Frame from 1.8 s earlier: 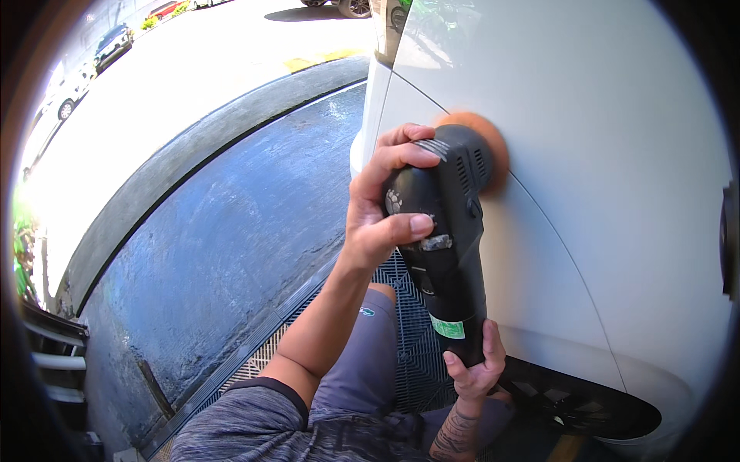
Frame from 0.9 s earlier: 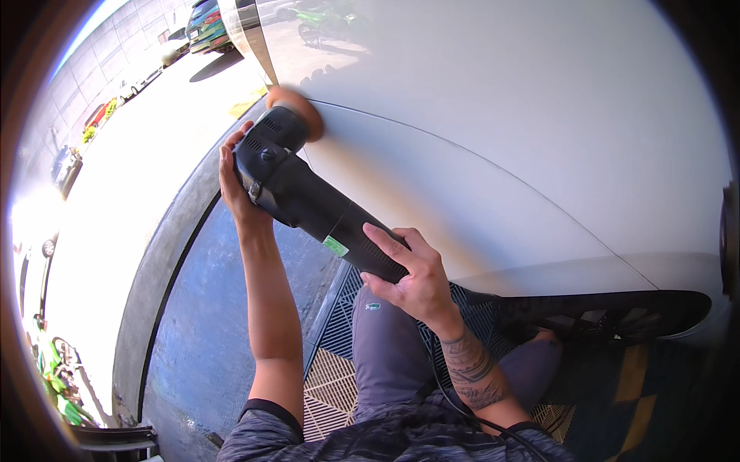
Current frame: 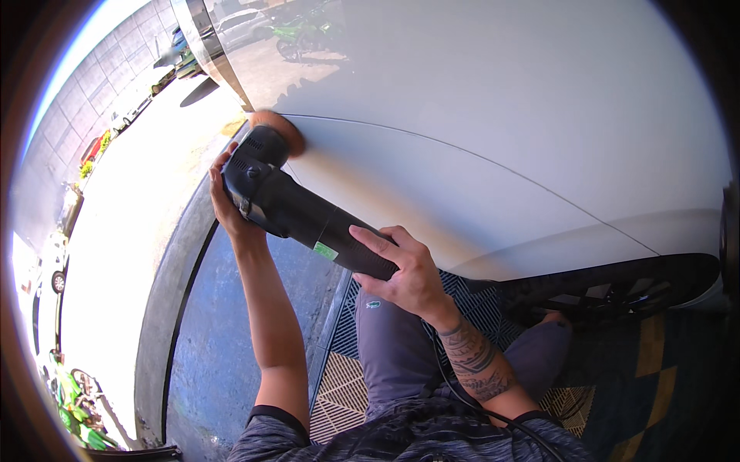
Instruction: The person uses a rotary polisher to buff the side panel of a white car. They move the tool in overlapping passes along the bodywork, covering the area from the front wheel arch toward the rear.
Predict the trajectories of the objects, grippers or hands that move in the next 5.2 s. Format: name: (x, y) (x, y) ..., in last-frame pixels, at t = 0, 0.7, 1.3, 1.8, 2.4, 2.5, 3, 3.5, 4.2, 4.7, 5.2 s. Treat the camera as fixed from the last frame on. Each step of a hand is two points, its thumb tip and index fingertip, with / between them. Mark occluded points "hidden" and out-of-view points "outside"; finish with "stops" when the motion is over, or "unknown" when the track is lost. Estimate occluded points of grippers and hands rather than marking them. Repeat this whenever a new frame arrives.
black rotary polisher with orange pad: (291, 208) (294, 209) (308, 217) (318, 221) (334, 228) (338, 228) (357, 233) (372, 239) (389, 246) (407, 250) (426, 262)
left hand: (210, 172)/(228, 150) (210, 174)/(229, 153) (222, 177)/(242, 156) (230, 182)/(250, 158) (244, 184)/(267, 157) (249, 184)/(270, 158) (269, 185)/(290, 161) (286, 190)/(308, 165) (320, 205)/(341, 186) (346, 214)/(367, 192) (378, 229)/(399, 203)
right hand: (362, 277)/(355, 228) (367, 283)/(362, 234) (383, 289)/(379, 242) (394, 292)/(392, 246) (411, 298)/(412, 250) (414, 298)/(416, 250) (430, 303)/(435, 255) (441, 309)/(449, 262) (453, 323)/(465, 276) (462, 328)/(476, 284) (473, 338)/(489, 294)

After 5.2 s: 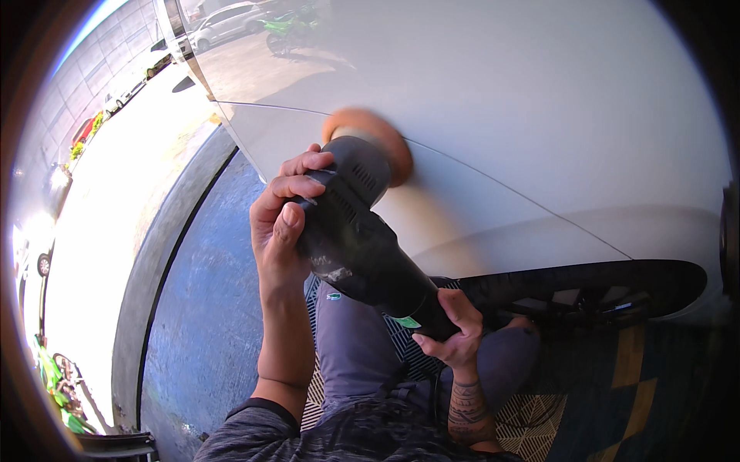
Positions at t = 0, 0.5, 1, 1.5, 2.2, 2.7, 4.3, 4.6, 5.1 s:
black rotary polisher with orange pad: (358, 252) (380, 267) (394, 276) (408, 288) (431, 306) (450, 319) (535, 331) (552, 326) (570, 307)
left hand: (292, 212)/(322, 189) (325, 247)/(350, 211) (347, 263)/(371, 226) (361, 283)/(385, 237) (402, 318)/(416, 266) (441, 350)/(443, 289) (578, 399)/(569, 338) (603, 389)/(601, 335) (616, 382)/(619, 339)
right hand: (418, 336)/(436, 292) (429, 350)/(448, 308) (438, 361)/(460, 315) (444, 368)/(468, 320) (461, 374)/(483, 331) (475, 375)/(493, 338) (532, 384)/(544, 339) (542, 382)/(555, 333) (554, 377)/(561, 324)

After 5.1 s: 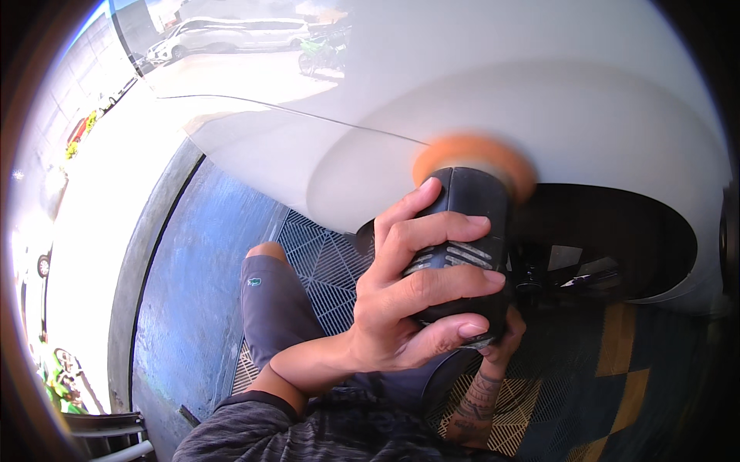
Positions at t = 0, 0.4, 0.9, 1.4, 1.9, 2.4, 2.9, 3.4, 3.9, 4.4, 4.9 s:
black rotary polisher with orange pad: (468, 260) (435, 264) (403, 272) (368, 280) (355, 275) (333, 265) (307, 253) (275, 239) (261, 229) stops
left hand: (484, 338)/(481, 279) (417, 311)/(413, 264) (357, 299)/(363, 258) (305, 280)/(317, 243) (288, 271)/(305, 237) (264, 254)/(279, 225) (239, 235)/(262, 209) (212, 212)/(228, 191) (200, 202)/(218, 181) stops
right hand: (478, 348)/(492, 292) (465, 347)/(484, 293) (453, 343)/(468, 294) (436, 341)/(447, 293) (423, 339)/(436, 291) (400, 333)/(419, 283) (378, 326)/(391, 275) (346, 312)/(357, 262) (326, 302)/(338, 253) (317, 297)/(328, 249) (315, 291)/(325, 245)

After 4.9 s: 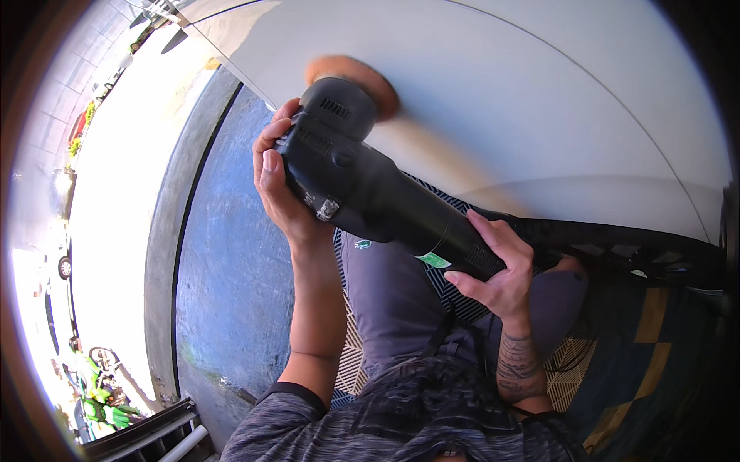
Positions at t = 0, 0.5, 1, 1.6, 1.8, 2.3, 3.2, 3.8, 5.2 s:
black rotary polisher with orange pad: (372, 191) (356, 187) (323, 175) (344, 185) (333, 176) (317, 174) (324, 175) (334, 180) (360, 193)
left hand: (264, 154)/(285, 117) (243, 153)/(264, 118) (216, 146)/(240, 113) (224, 149)/(245, 113) (222, 145)/(243, 114) (225, 145)/(241, 119) (235, 152)/(249, 125) (239, 155)/(253, 121) (256, 156)/(270, 122)
right hand: (452, 273)/(470, 212) (437, 266)/(456, 203) (402, 249)/(418, 188) (420, 262)/(443, 193) (406, 253)/(424, 188) (382, 242)/(399, 183) (390, 243)/(404, 184) (400, 250)/(417, 189) (429, 267)/(449, 207)

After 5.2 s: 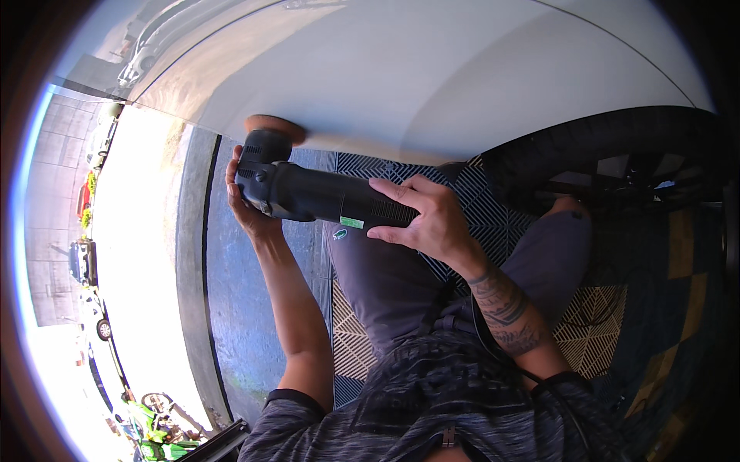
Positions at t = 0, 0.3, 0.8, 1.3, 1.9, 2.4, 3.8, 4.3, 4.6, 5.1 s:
black rotary polisher with orange pad: (305, 192) (318, 191) (325, 192) (336, 192) (354, 193) (377, 199) (431, 209) (463, 191) (508, 162) (497, 175)
left hand: (229, 186)/(235, 159) (238, 187)/(243, 158) (239, 186)/(245, 153) (246, 185)/(253, 150) (260, 184)/(267, 153) (278, 185)/(287, 155) (334, 206)/(343, 177) (434, 206)/(407, 138) (559, 210)/(458, 114) (460, 184)/(433, 155)
right hand: (374, 235)/(374, 182) (387, 236)/(388, 182) (398, 240)/(401, 183) (414, 244)/(416, 187) (429, 252)/(436, 190) (452, 252)/(459, 195) (515, 260)/(522, 203) (544, 264)/(553, 197) (573, 261)/(571, 193) (578, 242)/(578, 182)

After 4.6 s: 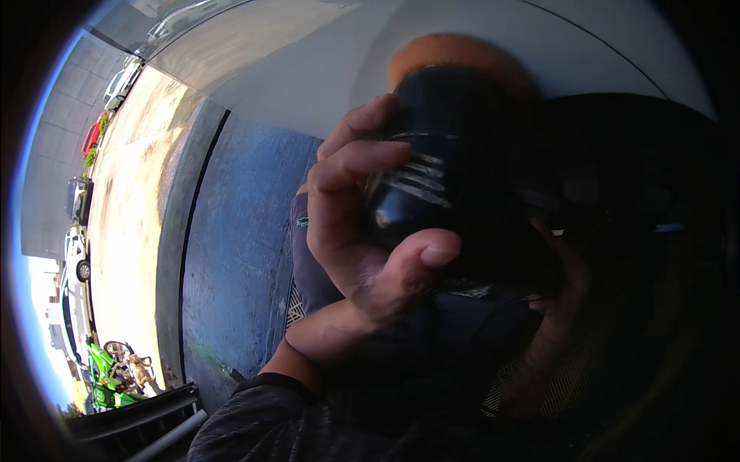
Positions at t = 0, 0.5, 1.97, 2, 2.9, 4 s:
black rotary polisher with orange pad: (462, 191) (464, 202) (401, 215) (402, 218) (385, 195) (381, 194)
left hand: (460, 251)/(386, 135) (410, 203)/(395, 170) (312, 184)/(325, 150) (315, 186)/(329, 153) (281, 179)/(307, 141) (287, 161)/(307, 139)
right hand: (525, 305)/(542, 236) (540, 287)/(557, 226) (479, 289)/(480, 226) (481, 288)/(480, 225) (477, 288)/(479, 228) (480, 281)/(476, 211)

